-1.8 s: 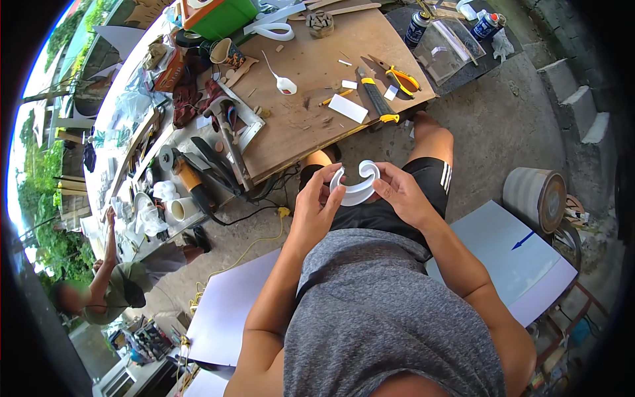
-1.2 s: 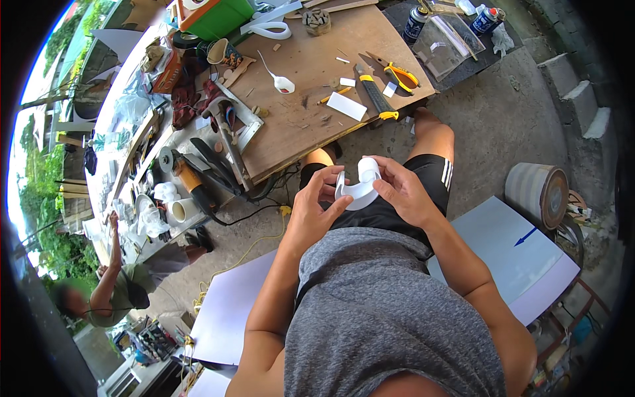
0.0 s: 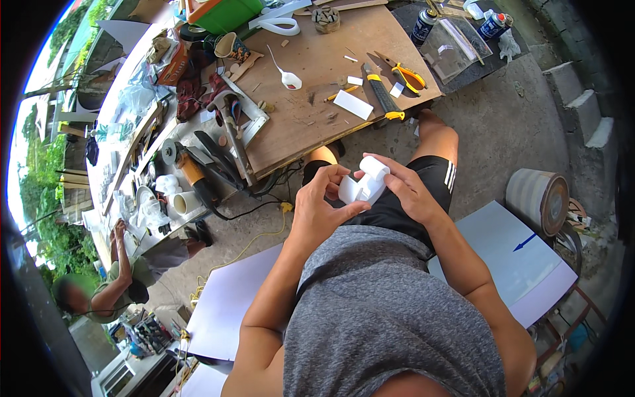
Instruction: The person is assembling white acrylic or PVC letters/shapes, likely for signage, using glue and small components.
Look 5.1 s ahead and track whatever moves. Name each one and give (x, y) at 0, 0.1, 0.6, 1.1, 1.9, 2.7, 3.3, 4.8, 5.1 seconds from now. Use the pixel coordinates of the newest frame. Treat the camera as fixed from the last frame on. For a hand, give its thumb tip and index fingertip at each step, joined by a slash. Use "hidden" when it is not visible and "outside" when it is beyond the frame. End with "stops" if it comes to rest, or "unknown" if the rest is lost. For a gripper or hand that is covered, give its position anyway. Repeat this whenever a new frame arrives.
left hand: (367, 207)/(344, 172) (368, 207)/(345, 174) (372, 206)/(353, 177) (369, 205)/(333, 156) (370, 203)/(351, 167) (364, 202)/(357, 178) (362, 200)/(353, 176) (316, 177)/(320, 178) (333, 183)/(331, 161)
right hand: (386, 177)/(368, 155) (386, 177)/(368, 155) (388, 177)/(371, 155) (389, 179)/(370, 155) (381, 184)/(372, 150) (377, 187)/(370, 154) (378, 188)/(371, 157) (384, 176)/(373, 156) (385, 176)/(374, 158)

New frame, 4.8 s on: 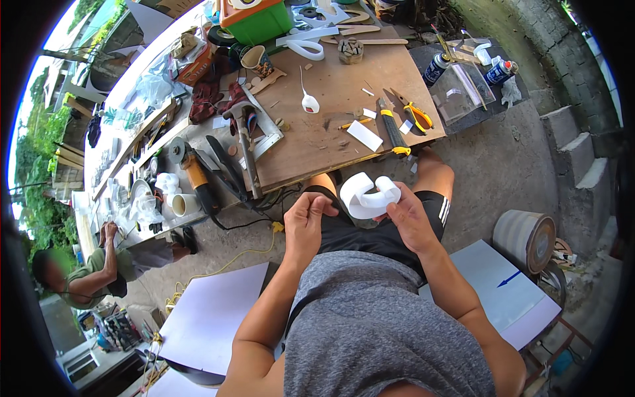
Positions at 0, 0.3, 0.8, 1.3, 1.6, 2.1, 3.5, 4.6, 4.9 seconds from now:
white C-shaped plastic letter: (366, 201) (369, 203) (368, 201) (369, 206) (366, 203) (339, 200) (354, 210) (358, 197) (360, 200)
left hand: (324, 198)/(327, 200) (341, 206)/(341, 185) (349, 213)/(343, 181) (358, 225)/(353, 186) (350, 215)/(338, 184) (322, 192)/(325, 186) (353, 216)/(340, 198) (356, 201)/(343, 182) (355, 200)/(343, 185)
right hand: (389, 204)/(379, 186) (390, 205)/(380, 187) (390, 205)/(378, 194) (385, 216)/(380, 193) (380, 214)/(379, 190) (370, 218)/(367, 189) (366, 213)/(359, 193) (375, 198)/(364, 179) (374, 200)/(366, 179)

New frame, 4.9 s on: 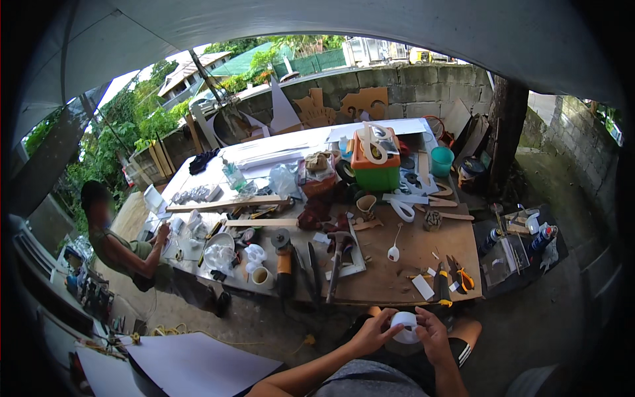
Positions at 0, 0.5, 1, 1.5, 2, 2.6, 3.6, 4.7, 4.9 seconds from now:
white C-shaped plastic letter: (405, 327) (398, 326) (365, 313) (371, 313) (379, 315) (384, 318) (392, 315) (395, 323) (395, 323)
left hand: (402, 325)/(396, 314) (397, 321)/(390, 315) (351, 298)/(361, 297) (362, 304)/(365, 297) (377, 317)/(372, 302) (383, 327)/(378, 306) (385, 324)/(379, 305) (379, 308)/(396, 311) (380, 309)/(396, 311)
right hand: (416, 327)/(415, 312) (413, 333)/(409, 322) (415, 333)/(411, 325) (412, 335)/(409, 325) (399, 330)/(403, 308) (402, 327)/(401, 305) (400, 337)/(414, 302) (415, 322)/(414, 308) (415, 322)/(414, 309)

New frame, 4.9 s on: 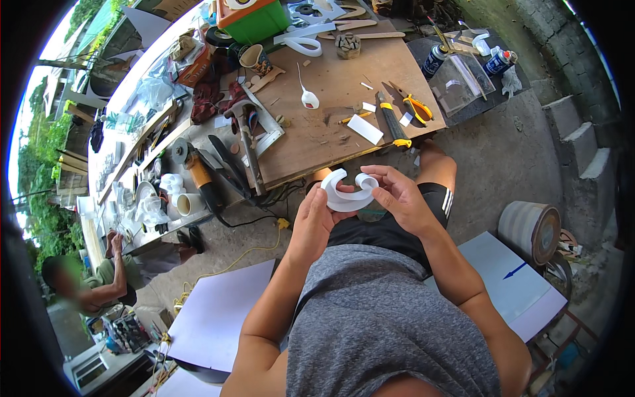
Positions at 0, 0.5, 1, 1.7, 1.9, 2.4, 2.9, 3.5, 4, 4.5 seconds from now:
white C-shaped plastic letter: (346, 197) (355, 196) (357, 197) (337, 187) (332, 181) (339, 170) (340, 171) (340, 174) (299, 152) (276, 125)
left hand: (317, 187)/(342, 179) (341, 208)/(345, 185) (341, 204)/(346, 188) (331, 197)/(332, 184) (336, 199)/(326, 183) (336, 186)/(329, 165) (340, 189)/(331, 170) (342, 192)/(329, 177) (311, 174)/(289, 156) (266, 128)/(265, 120)
right hand: (373, 190)/(364, 170) (366, 199)/(357, 173) (365, 193)/(359, 177) (389, 178)/(390, 162) (409, 176)/(411, 167) (419, 183)/(420, 180) (417, 183)/(419, 179) (421, 183)/(423, 179) stops

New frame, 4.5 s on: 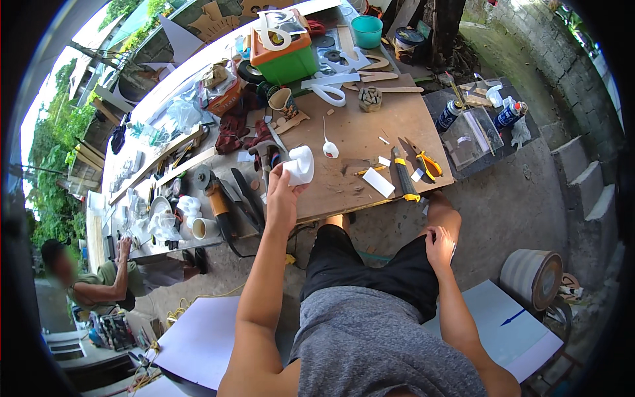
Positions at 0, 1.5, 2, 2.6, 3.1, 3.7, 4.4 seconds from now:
white C-shaped plastic letter: (299, 167) (315, 120) stops
left hand: (290, 169)/(289, 160) (306, 137)/(312, 122) (322, 213)/(329, 208) (347, 234)/(350, 231) (346, 233)/(348, 229) (348, 233)/(349, 230) (356, 232)/(357, 229)

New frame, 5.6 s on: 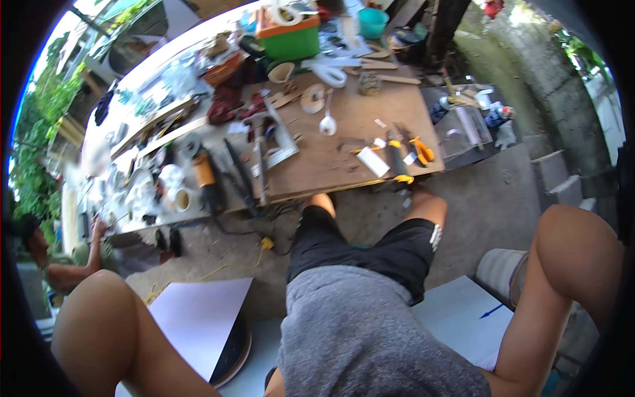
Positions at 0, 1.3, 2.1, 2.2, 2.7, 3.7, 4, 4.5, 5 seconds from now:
white paper drinking cup: (185, 199) (185, 199) (188, 204) (188, 199) (256, 248) (582, 326) hidden hidden hidden

